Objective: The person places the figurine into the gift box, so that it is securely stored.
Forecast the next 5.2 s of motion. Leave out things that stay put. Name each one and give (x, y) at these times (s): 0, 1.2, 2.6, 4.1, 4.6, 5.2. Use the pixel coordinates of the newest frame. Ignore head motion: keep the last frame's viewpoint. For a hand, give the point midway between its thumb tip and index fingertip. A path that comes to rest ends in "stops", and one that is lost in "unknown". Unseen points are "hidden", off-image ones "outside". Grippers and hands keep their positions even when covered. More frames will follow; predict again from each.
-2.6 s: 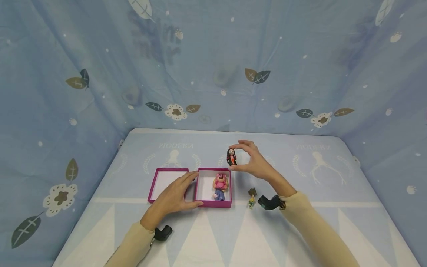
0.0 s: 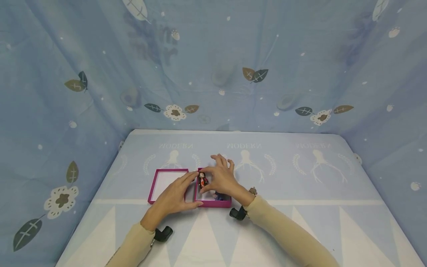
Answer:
right hand: (198, 182) (203, 183) (204, 186) (204, 186) (205, 186) (243, 176)

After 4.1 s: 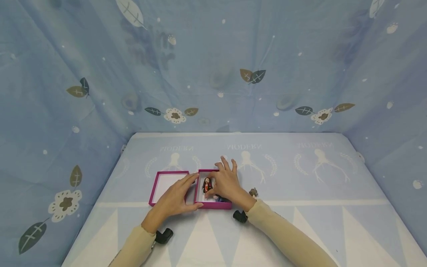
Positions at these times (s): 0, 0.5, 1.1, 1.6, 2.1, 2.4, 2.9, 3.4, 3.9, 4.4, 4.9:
right hand: (204, 188) (205, 187) (243, 177) (260, 189) (255, 196) (253, 197) (252, 199) (249, 199) (248, 198) (247, 197) (253, 196)

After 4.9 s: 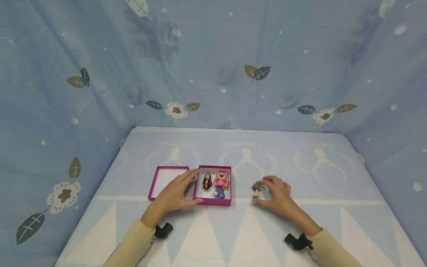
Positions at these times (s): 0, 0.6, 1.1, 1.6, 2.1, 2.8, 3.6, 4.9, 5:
brown-haired figurine in yellow shirt: (256, 191) (260, 194) (257, 182) (244, 174) (233, 172) (209, 184) (206, 188) stops
right hand: (254, 193) (259, 196) (257, 184) (243, 176) (232, 173) (208, 184) (205, 187) stops

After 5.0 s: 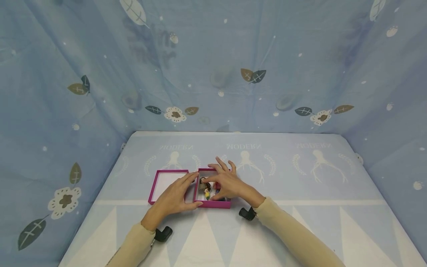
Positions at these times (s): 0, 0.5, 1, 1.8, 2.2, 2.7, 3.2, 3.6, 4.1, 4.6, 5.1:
left hand: (198, 189) (198, 189) (199, 189) (199, 189) (198, 189) (198, 189) (198, 189) (198, 189) (197, 188) (198, 189) (187, 187)
right hand: (205, 192) (204, 191) (206, 194) (203, 191) (203, 190) (206, 187) (212, 188) (212, 188) (213, 183) (227, 179) (221, 184)

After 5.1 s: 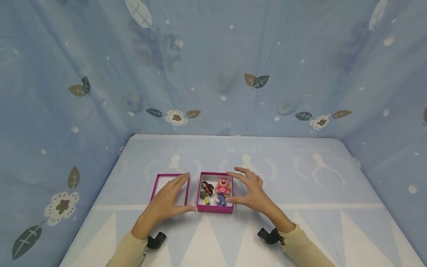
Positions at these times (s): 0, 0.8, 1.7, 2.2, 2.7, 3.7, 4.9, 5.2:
left hand: (190, 191) (151, 199) (156, 201) (155, 200) (153, 196) (154, 198) (147, 195) (151, 190)
right hand: (224, 187) (172, 245) unknown

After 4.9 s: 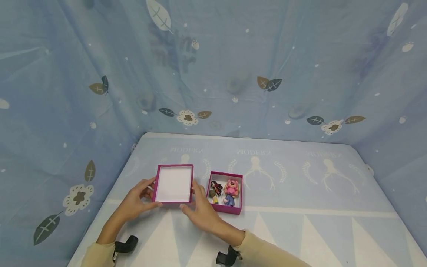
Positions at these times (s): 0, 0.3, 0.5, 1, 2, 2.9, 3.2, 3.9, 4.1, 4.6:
magenta gift box lid: (174, 185) (178, 181) (181, 179) (190, 176) (224, 145) (224, 151) (224, 153) (225, 163) (226, 169) (226, 181)
left hand: (157, 192) (161, 187) (164, 185) (173, 183) (204, 147) (204, 154) (204, 154) (205, 166) (205, 173) (205, 186)
right hand: (185, 192) (189, 185) (193, 183) (202, 182) (238, 151) (240, 157) (241, 159) (241, 169) (243, 175) (243, 188)

